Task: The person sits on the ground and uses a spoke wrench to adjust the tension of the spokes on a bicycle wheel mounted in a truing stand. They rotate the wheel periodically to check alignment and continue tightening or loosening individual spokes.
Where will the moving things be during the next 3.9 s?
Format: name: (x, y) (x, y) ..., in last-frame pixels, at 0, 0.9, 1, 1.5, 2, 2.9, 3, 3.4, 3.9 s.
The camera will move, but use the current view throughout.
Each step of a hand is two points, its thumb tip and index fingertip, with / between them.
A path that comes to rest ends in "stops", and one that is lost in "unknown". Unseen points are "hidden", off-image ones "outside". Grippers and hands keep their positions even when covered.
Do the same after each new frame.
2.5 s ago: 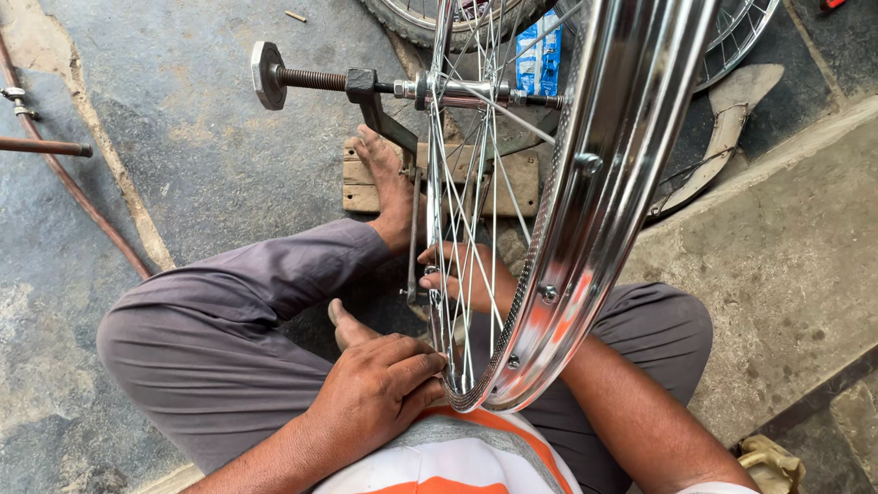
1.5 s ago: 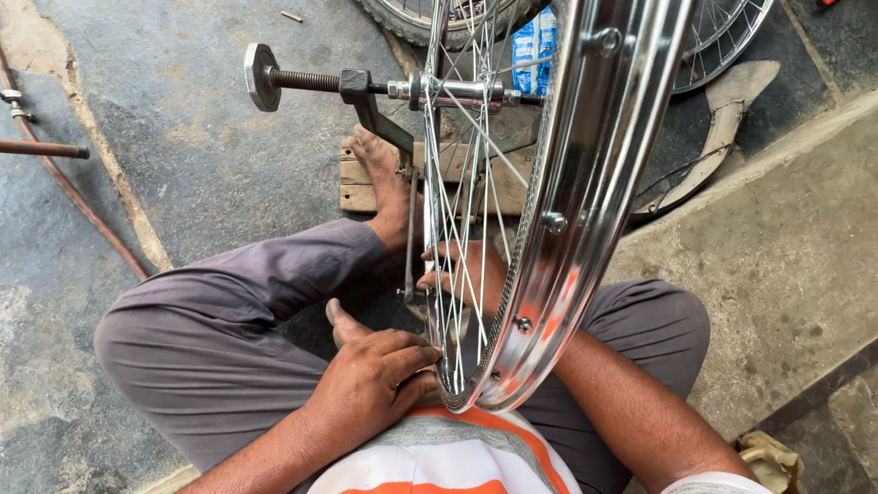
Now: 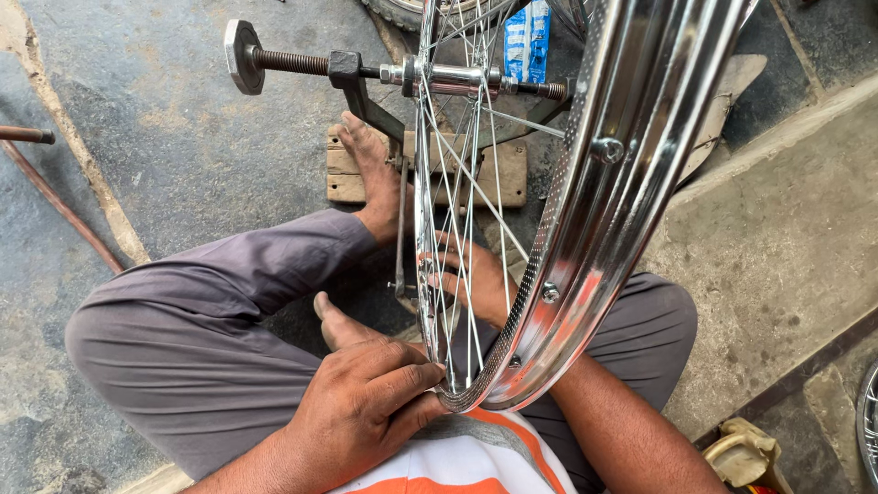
left hand: (446, 417)/(440, 377) (423, 367)/(424, 332) (423, 375)/(424, 336) (437, 408)/(435, 367) stops
right hand: (424, 279)/(424, 246) (431, 275)/(420, 261) (434, 262)/(431, 247) (431, 271)/(435, 258) (428, 275)/(433, 253) (432, 274)/(418, 268) (433, 274)/(420, 263) (433, 257)/(440, 245) (437, 272)/(419, 263)

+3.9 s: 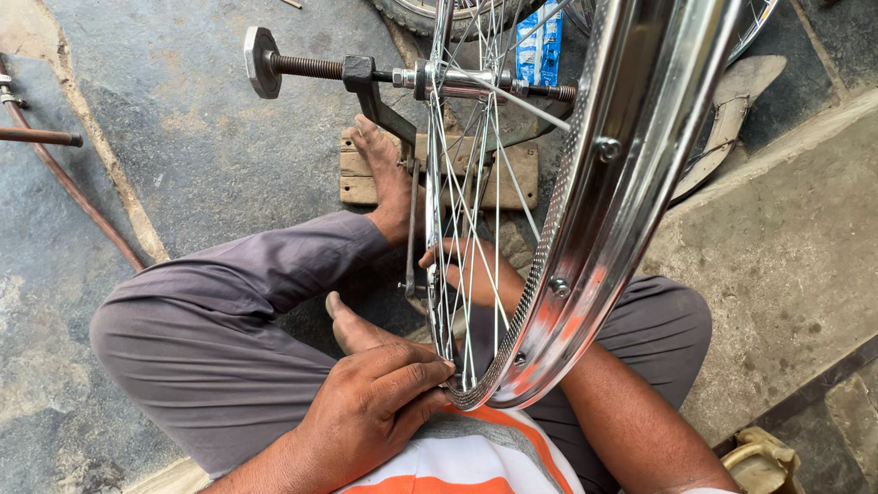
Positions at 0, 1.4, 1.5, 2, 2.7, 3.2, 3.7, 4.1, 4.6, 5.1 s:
small round metal spoke wrench: (436, 269) (462, 224) (461, 226) (459, 224) (460, 228) (464, 236) (447, 262) (439, 268) (441, 274) (444, 276)
left hand: (447, 406)/(447, 372) (441, 390)/(440, 360) (421, 354)/(426, 310) (431, 365)/(429, 336) (447, 444)/(434, 384) (445, 410)/(441, 379) (438, 389)/(438, 359) (442, 399)/(441, 365) (450, 409)/(445, 370) (430, 376)/(428, 335)
right hand: (447, 274)/(429, 264) (466, 224)/(468, 206) (461, 227)/(464, 207) (460, 226)/(463, 210) (462, 226)/(463, 212) (472, 235)/(472, 220) (446, 264)/(453, 251) (436, 278)/(440, 260) (428, 295)/(434, 269) (428, 292)/(445, 272)

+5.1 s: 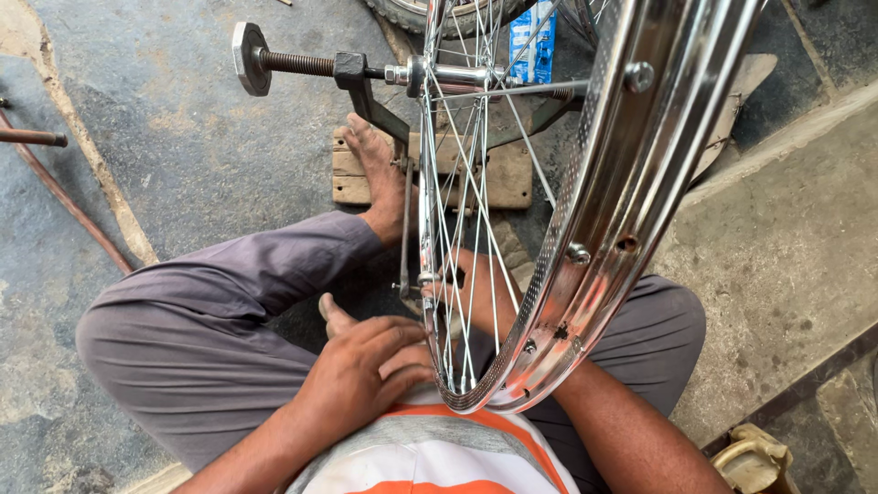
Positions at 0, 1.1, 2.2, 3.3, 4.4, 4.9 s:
left hand: (424, 378)/(422, 336) (436, 397)/(436, 359) (443, 413)/(438, 377) (443, 426)/(436, 377) (431, 391)/(430, 361) (434, 391)/(433, 361)
right hand: (422, 292)/(439, 272) (432, 274)/(422, 253) (428, 264)/(431, 252) (423, 275)/(438, 263) (430, 267)/(431, 254) (428, 273)/(421, 263)

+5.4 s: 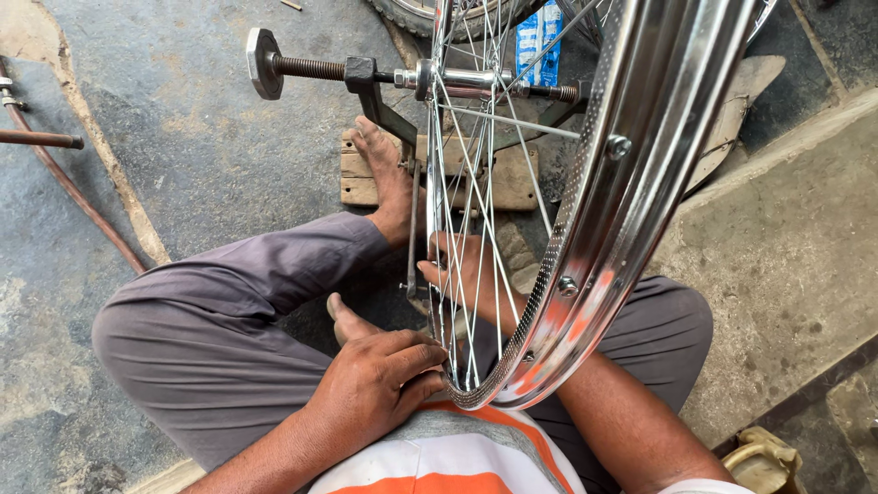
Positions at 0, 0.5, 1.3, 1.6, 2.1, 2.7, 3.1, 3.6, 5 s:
small round metal spoke wrench: (438, 262) (437, 280) (458, 257) (445, 259) (441, 265) (437, 270) (460, 230) (459, 233) (445, 275)
left hand: (441, 388)/(439, 358) (444, 393)/(441, 364) (442, 397)/(439, 367) (446, 401)/(441, 366) (447, 402)/(442, 368) (453, 425)/(443, 377) (465, 415)/(455, 387) (431, 366)/(429, 330) (437, 375)/(438, 349)
right hand: (418, 269)/(431, 254) (444, 295)/(423, 275) (452, 266)/(454, 242) (436, 275)/(439, 250) (441, 271)/(440, 248) (446, 274)/(428, 271) (467, 241)/(459, 226) (461, 231)/(455, 225) (450, 270)/(444, 257)

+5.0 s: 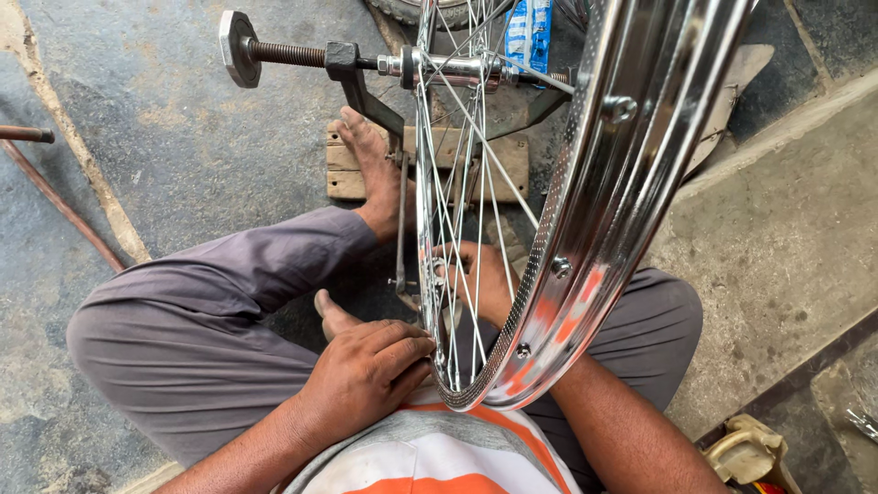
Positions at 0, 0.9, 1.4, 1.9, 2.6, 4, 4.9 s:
small round metal spoke wrench: (435, 269) (431, 265) (428, 302) (427, 306) (467, 240) (428, 282) (429, 265)
left hand: (427, 371)/(427, 344) (426, 371)/(426, 347) (429, 387)/(431, 353) (425, 365)/(427, 338) (425, 373)/(429, 345) (442, 405)/(442, 372) (428, 374)/(428, 347)
right hand: (439, 263)/(434, 250) (420, 262)/(434, 252) (439, 307)/(420, 292) (418, 290)/(440, 269) (463, 241)/(464, 228) (433, 296)/(422, 271) (439, 265)/(433, 250)

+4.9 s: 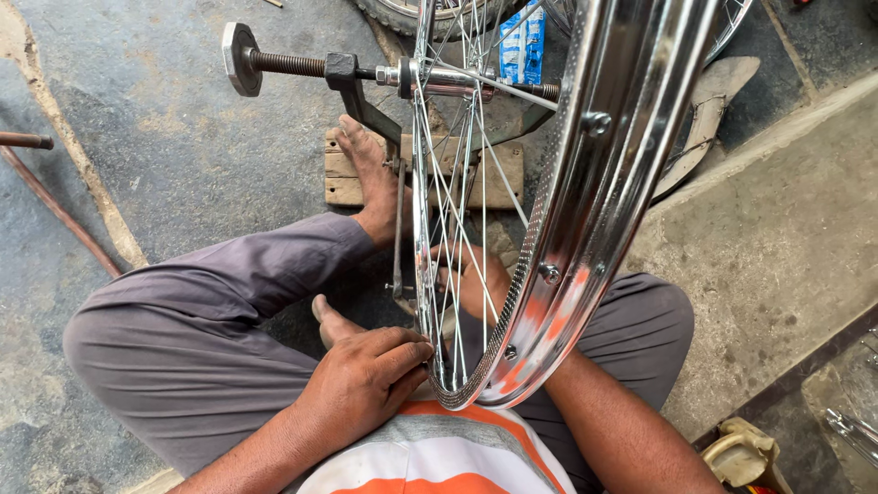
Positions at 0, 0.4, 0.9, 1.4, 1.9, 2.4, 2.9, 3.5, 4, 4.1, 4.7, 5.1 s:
small round metal spoke wrench: (425, 272) (426, 271) (428, 276) (420, 282) (422, 307) (423, 273) (423, 298) (424, 276) (425, 305) (425, 294) (389, 278) (416, 273)
left hand: (425, 379)/(424, 352) (425, 381)/(428, 354) (427, 382)/(428, 357) (417, 286)/(410, 266) (414, 305)/(433, 294) (443, 276)/(411, 262) (428, 312)/(440, 298) (443, 276)/(417, 236) (426, 322)/(438, 299) (431, 312)/(430, 282) (398, 293)/(392, 266) (423, 287)/(419, 259)
right hand: (435, 271)/(429, 256) (440, 281)/(416, 260) (425, 282)/(426, 267) (428, 285)/(419, 271) (448, 403)/(444, 352) (437, 373)/(432, 350) (450, 386)/(449, 348) (438, 374)/(438, 333) (449, 397)/(449, 367) (445, 390)/(446, 361) (440, 366)/(437, 340) (442, 389)/(448, 345)

